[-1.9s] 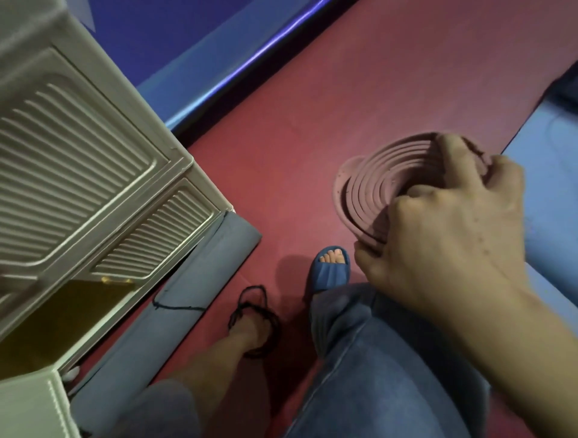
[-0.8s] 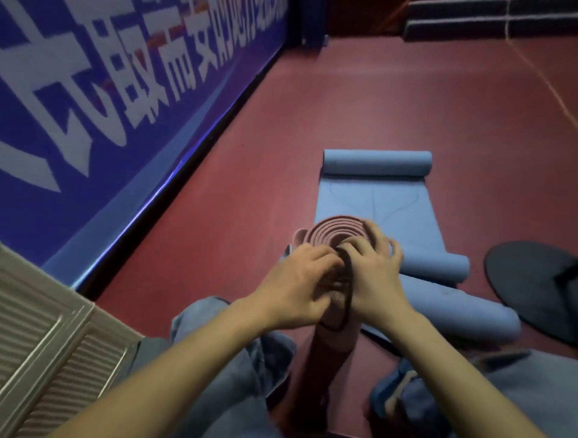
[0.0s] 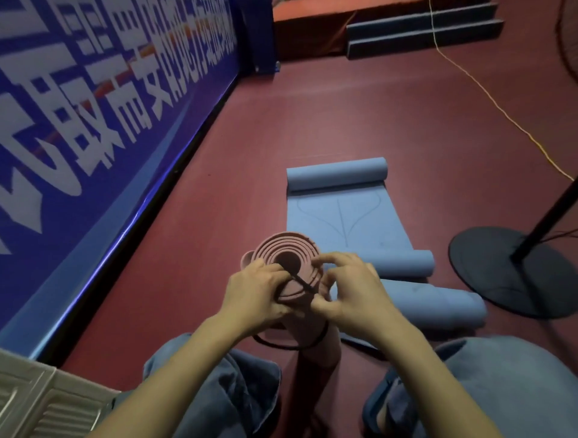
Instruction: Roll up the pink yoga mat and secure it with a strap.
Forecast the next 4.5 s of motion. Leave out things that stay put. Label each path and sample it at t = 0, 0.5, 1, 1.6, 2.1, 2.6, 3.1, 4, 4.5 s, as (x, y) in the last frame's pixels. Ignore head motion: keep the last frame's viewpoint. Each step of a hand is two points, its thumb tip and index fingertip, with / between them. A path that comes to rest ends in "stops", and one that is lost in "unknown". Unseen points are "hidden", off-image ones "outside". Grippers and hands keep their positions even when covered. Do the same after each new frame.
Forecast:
pink yoga mat: (296, 282) (329, 335) (313, 329) (312, 314) (309, 315) (306, 321) (292, 341) (278, 324) (318, 300)
black elastic strap: (298, 316) (326, 286) (306, 269) (305, 261) (309, 273) (307, 275) (259, 284) (255, 351) (315, 306)
left hand: (303, 314)/(287, 287) (300, 354)/(323, 336) (287, 269)/(279, 271) (263, 295)/(263, 288) (293, 275)/(269, 275) (284, 287)/(267, 278) (248, 295)/(252, 292) (221, 317)/(236, 308) (240, 305)/(242, 311)
right hand: (316, 299)/(328, 302) (354, 285)/(373, 293) (339, 282)/(348, 291) (335, 275)/(342, 280) (325, 275)/(330, 280) (324, 280)/(328, 285) (328, 309)/(333, 312) (323, 289)/(329, 287) (354, 275)/(354, 277)

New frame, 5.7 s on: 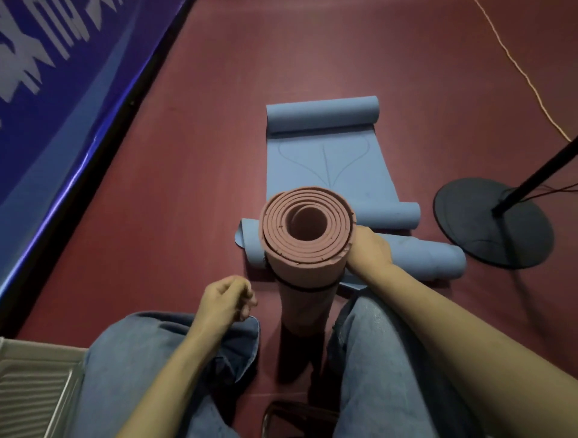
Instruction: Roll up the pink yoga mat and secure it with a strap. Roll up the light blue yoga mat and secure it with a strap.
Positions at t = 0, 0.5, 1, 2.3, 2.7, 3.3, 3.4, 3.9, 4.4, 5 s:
pink yoga mat: (307, 266) (321, 271) (323, 283) outside outside outside (73, 361) stops
black elastic strap: (307, 289) (312, 304) (305, 328) hidden hidden outside outside hidden hidden hidden
light blue yoga mat: (402, 256) (402, 256) (402, 256) (402, 256) (402, 256) (402, 256) (402, 256) (402, 256) (402, 256) (338, 226)
left hand: (246, 284)/(250, 299) (267, 284)/(268, 295) (312, 329)/(295, 291) outside outside outside outside (135, 325)/(133, 340) (272, 268)/(266, 264) (291, 247)/(285, 234)
right hand: (350, 241)/(347, 243) (352, 252)/(354, 242) (351, 258)/(356, 264) (304, 298)/(312, 304) (310, 317)/(317, 316) (292, 338)/(287, 346) (295, 341)/(288, 345) (289, 312)/(296, 317) (312, 271)/(317, 273) (313, 253)/(316, 254)

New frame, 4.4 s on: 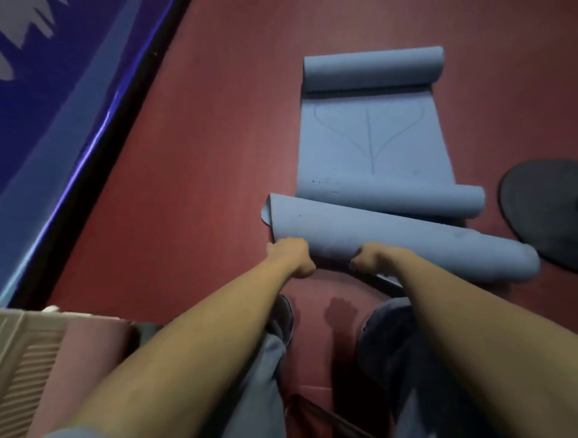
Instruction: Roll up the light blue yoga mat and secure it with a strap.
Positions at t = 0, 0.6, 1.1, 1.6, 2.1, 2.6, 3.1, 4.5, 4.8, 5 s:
light blue yoga mat: (393, 238) (394, 240) (382, 274) (386, 216) (392, 224) (389, 215) (377, 179) (423, 263) (424, 345) outside
left hand: (305, 260)/(298, 253) (325, 232)/(319, 215) (331, 269)/(331, 219) (337, 295)/(330, 302) (346, 213)/(343, 239) (341, 207)/(343, 223) (317, 261)/(321, 229) (233, 369)/(224, 357) (218, 435)/(205, 420) outside
right hand: (353, 268)/(359, 269) (352, 243)/(355, 242) (357, 245)/(363, 235) (355, 257)/(359, 269) (358, 242)/(364, 254) (401, 206)/(390, 212) (347, 260)/(356, 228) outside outside outside

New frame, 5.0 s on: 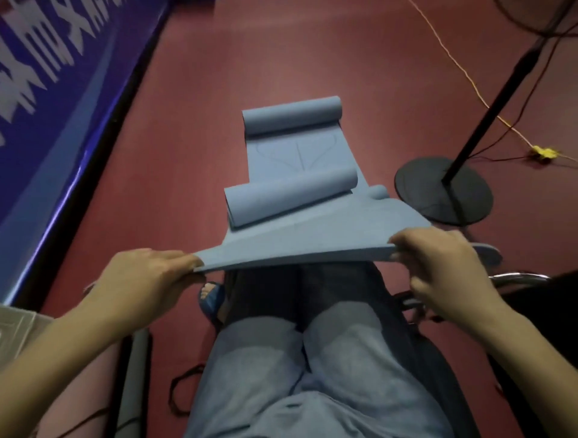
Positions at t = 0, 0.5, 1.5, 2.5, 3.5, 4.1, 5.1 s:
light blue yoga mat: (303, 226) (301, 244) (296, 231) (291, 225) (286, 233) (287, 233) (290, 228)
left hand: (197, 275)/(194, 272) (204, 334)/(216, 314) (247, 265)/(227, 283) (232, 257)/(229, 274) (244, 267)/(227, 275) (251, 281)/(235, 270) (253, 242)/(241, 250)
right hand: (400, 257)/(395, 249) (376, 290)/(373, 284) (365, 260)/(360, 256) (343, 251)/(346, 261) (333, 275)/(341, 274) (331, 277)/(349, 278) (316, 261)/(338, 253)

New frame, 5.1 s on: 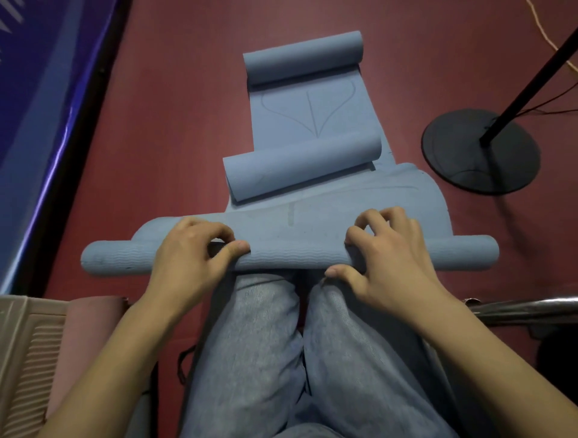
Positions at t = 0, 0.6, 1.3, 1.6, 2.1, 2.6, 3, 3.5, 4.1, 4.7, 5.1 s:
light blue yoga mat: (294, 221) (294, 206) (299, 243) (300, 248) (298, 243) (296, 230) (296, 220) (295, 216) (294, 210) (292, 207) (289, 249)
left hand: (245, 241)/(233, 248) (255, 230)/(230, 241) (253, 260)/(216, 284) (260, 276)/(225, 302) (259, 263)/(245, 267) (270, 267)/(246, 250) (266, 236)/(246, 240) (257, 219)/(249, 234) (282, 256)/(246, 229) (284, 262)/(249, 224) (276, 314)/(251, 274)
right hand: (327, 267)/(356, 253) (339, 204)/(345, 219) (356, 230)/(372, 260) (351, 270)/(369, 263) (336, 296)/(368, 275) (344, 239)/(350, 229) (321, 247)/(355, 247) (320, 230)/(345, 237) (317, 206)/(335, 213) (303, 242)/(332, 218) (309, 307)/(344, 275)

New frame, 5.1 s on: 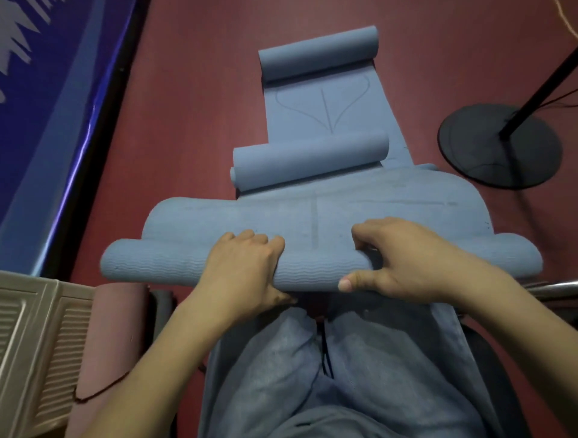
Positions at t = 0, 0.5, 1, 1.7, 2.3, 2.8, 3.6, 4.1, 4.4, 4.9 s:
light blue yoga mat: (314, 230) (314, 218) (312, 210) (315, 204) (314, 195) (313, 192) (306, 186) (303, 205) (311, 223) (307, 220)
left hand: (301, 294)/(276, 255) (291, 272)/(278, 247) (279, 271)/(276, 225) (292, 265)/(278, 222) (290, 242)/(279, 211) (293, 244)/(281, 204) (309, 230)/(281, 193) (298, 248)/(279, 222) (293, 271)/(284, 247) (294, 263)/(282, 234)
right hand: (335, 284)/(369, 255) (364, 288)/(348, 244) (358, 278)/(328, 236) (353, 247)/(339, 218) (337, 229)/(329, 207) (348, 239)/(331, 215) (324, 212)/(317, 182) (326, 248)/(321, 216) (334, 284)/(326, 246) (425, 272)/(388, 220)

